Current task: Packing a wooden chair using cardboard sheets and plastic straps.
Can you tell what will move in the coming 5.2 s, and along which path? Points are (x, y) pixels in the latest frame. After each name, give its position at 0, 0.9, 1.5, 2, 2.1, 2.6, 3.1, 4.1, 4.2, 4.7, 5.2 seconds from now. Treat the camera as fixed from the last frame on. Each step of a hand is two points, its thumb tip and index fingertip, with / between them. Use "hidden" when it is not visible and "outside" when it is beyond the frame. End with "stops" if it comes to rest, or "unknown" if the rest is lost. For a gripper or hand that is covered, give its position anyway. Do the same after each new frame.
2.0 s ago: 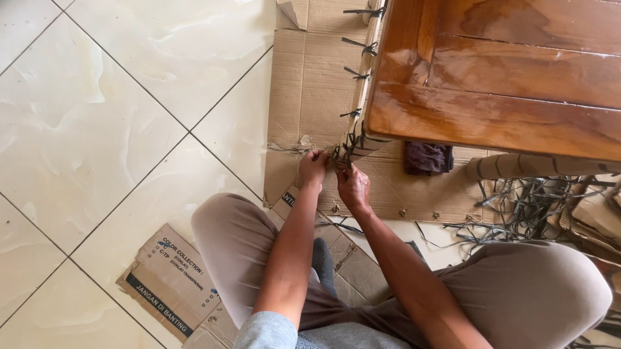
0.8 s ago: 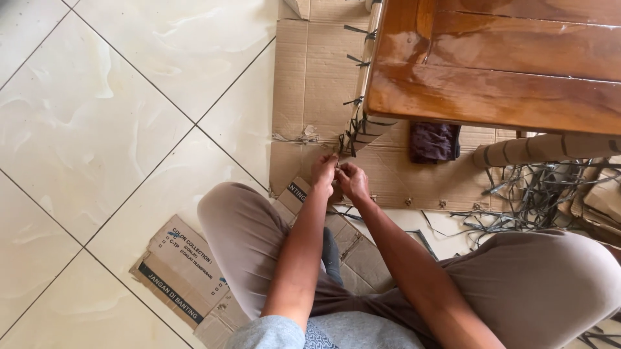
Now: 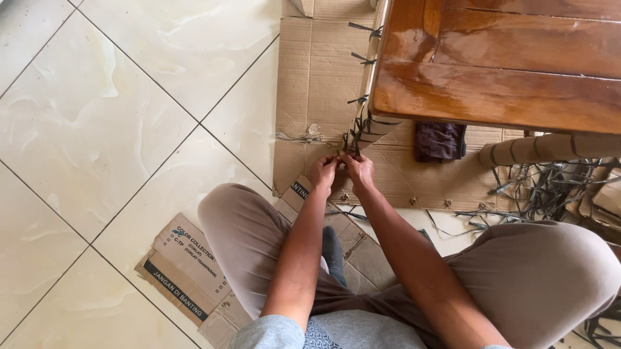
left hand: (339, 158)/(338, 158) (335, 165)/(339, 161) (342, 155)/(344, 158) (340, 157)/(342, 160) (339, 156)/(341, 160) (336, 156)/(339, 158) (343, 164)/(343, 157) (338, 156)/(338, 153) (338, 155)/(338, 153) (339, 149)/(340, 146) (334, 153)/(331, 144)
right hand: (340, 153)/(344, 158) (346, 162)/(344, 157) (346, 161)/(346, 159) (346, 159)/(347, 160) (344, 159)/(344, 158) (344, 161)/(342, 158) (345, 162)/(344, 159) (347, 166)/(352, 166) (347, 167)/(352, 166) (348, 171)/(352, 167) (359, 180)/(361, 178)

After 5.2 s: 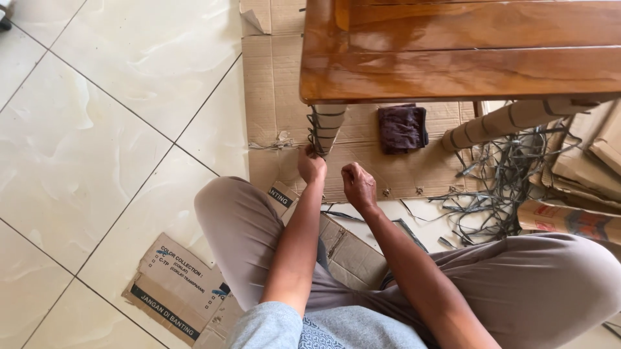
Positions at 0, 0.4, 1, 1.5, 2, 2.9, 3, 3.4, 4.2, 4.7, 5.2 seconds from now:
wooden chair: (451, 47) (451, 47) (451, 47) (419, 45) (399, 39) (373, 27) (366, 30) (343, 16) stops
folded cardboard strip with red and blue print: (568, 219) (568, 219) (568, 219) (568, 219) (568, 219) (568, 219) (568, 219) (568, 219) (568, 219) (584, 226) (589, 242)
left hand: (317, 152)/(313, 144) (341, 157)/(321, 152) (448, 160)/(449, 151) (381, 109)/(384, 100) (356, 103)/(361, 95) (317, 89)/(318, 76) (308, 95)/(304, 86) (378, 117)/(388, 122) (467, 249)/(466, 243) (451, 238)/(452, 232) (428, 214)/(427, 209)
right hand: (342, 172)/(344, 170) (371, 180)/(373, 177) (501, 157)/(505, 152) outside/(615, 92) outside (598, 117)/(584, 87) (598, 127)/(572, 96) (577, 152)/(523, 135) (501, 224)/(508, 221) (508, 237)/(509, 243) (513, 212)/(512, 222)

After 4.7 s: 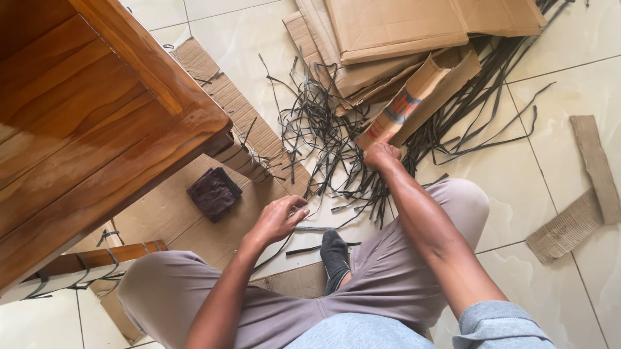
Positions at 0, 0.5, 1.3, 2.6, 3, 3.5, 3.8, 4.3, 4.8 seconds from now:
large creased cardboard sheet: (351, 74) (351, 74) (350, 47) (336, 46) (321, 112) (307, 81) (131, 114) (56, 185) outside
folded cardboard strip with red and blue print: (403, 105) (397, 113) (275, 159) stops
left hand: (303, 213)/(305, 206) (284, 206)/(286, 201) (284, 198)/(283, 193) (296, 184)/(298, 174) (303, 134)/(303, 132) (298, 156)/(295, 150) (239, 203)/(224, 188) (191, 260)/(204, 276) outside
right hand: (373, 154)/(382, 155) (348, 142)/(359, 146) (365, 68)/(362, 75) (356, 118)/(362, 124) (339, 208)/(335, 190) (335, 226)/(332, 199) (332, 209)/(325, 176) (317, 143)/(302, 125) (248, 98)/(242, 79)

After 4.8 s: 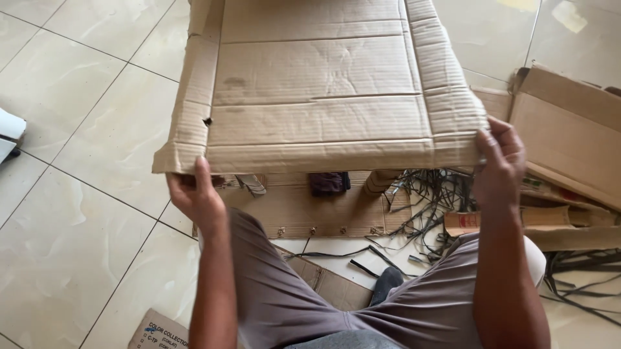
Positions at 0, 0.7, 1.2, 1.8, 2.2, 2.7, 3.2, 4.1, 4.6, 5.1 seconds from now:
large creased cardboard sheet: (320, 87) (302, 78) (298, 74) (313, 84) (303, 100) stops
long black plastic strap: hidden hidden hidden hidden hidden (422, 221) (395, 252) (391, 243) (383, 212) (345, 192)
left hand: (200, 161)/(182, 152) (185, 123)/(169, 113) (285, 147)/(279, 114) (312, 148)/(303, 132) (368, 209)/(376, 201) (372, 227)/(380, 213) (372, 229)/(379, 215) (374, 229)/(379, 217) (377, 213)/(383, 210) (324, 179)/(323, 179)
right hand: (480, 136)/(482, 120) (420, 145)/(433, 113) (406, 139)/(423, 109) (414, 142)/(443, 111) (437, 159)/(458, 138) (419, 221)/(420, 218) (418, 258)/(410, 260) (411, 260)/(413, 259) (385, 220)/(383, 217) (362, 203)/(364, 205)

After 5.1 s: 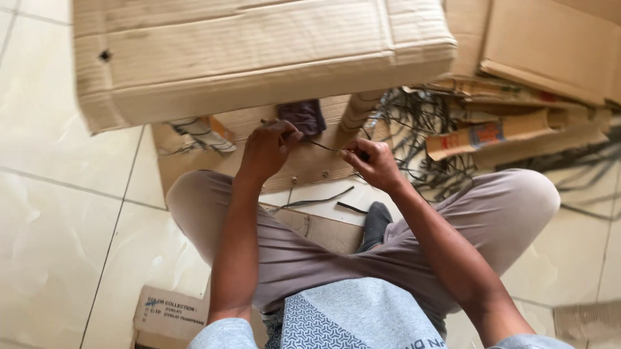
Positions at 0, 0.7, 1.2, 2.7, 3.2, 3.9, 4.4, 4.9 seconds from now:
long black plastic strap: (323, 146) hidden hidden (250, 124) (279, 149) (322, 104) (323, 103) (246, 150)
left hand: (299, 135)/(298, 135) (150, 108)/(150, 111) (123, 90)/(126, 90) (264, 137)/(266, 156) (326, 130)/(333, 144) (274, 101)/(281, 115) (267, 101)/(278, 107) (315, 105)/(317, 112)
right hand: (343, 155)/(346, 157) (237, 112)/(246, 118) (240, 107)/(247, 111) (361, 106)/(361, 103) (333, 128)/(337, 132) (354, 108)/(358, 115) (350, 108)/(349, 107) (362, 101)/(366, 104)

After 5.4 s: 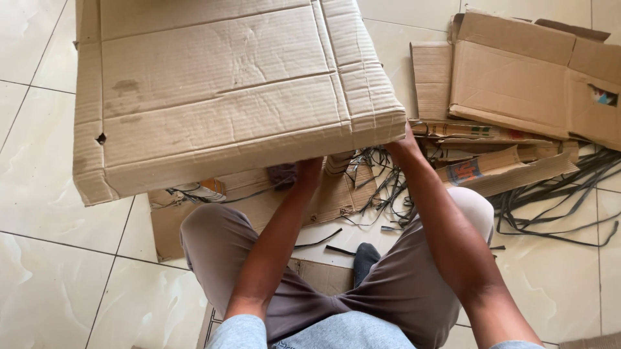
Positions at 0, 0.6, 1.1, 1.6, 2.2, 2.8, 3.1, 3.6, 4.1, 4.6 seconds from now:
long black plastic strap: (247, 197) (246, 196) (435, 69) (372, 40) (380, 44) (196, 83) (214, 79) (219, 80) (273, 75) (222, 83)
left hand: (289, 140)/(291, 151) (264, 161)/(266, 171) (203, 181)/(208, 182) (52, 213)/(75, 200) (72, 85)/(86, 87) (328, 61)/(323, 69) (369, 44)/(372, 49) (379, 49)/(377, 50) (257, 83)/(261, 73) (68, 116)/(71, 109)
right hand: (374, 115)/(373, 112) (387, 89)/(383, 92) (424, 69)/(422, 66) (375, 47)/(375, 58) (377, 51)/(376, 46) (369, 52)/(369, 43) (385, 52)/(387, 56) (382, 55)/(380, 50) (374, 56)/(377, 57) (371, 59)/(375, 58)

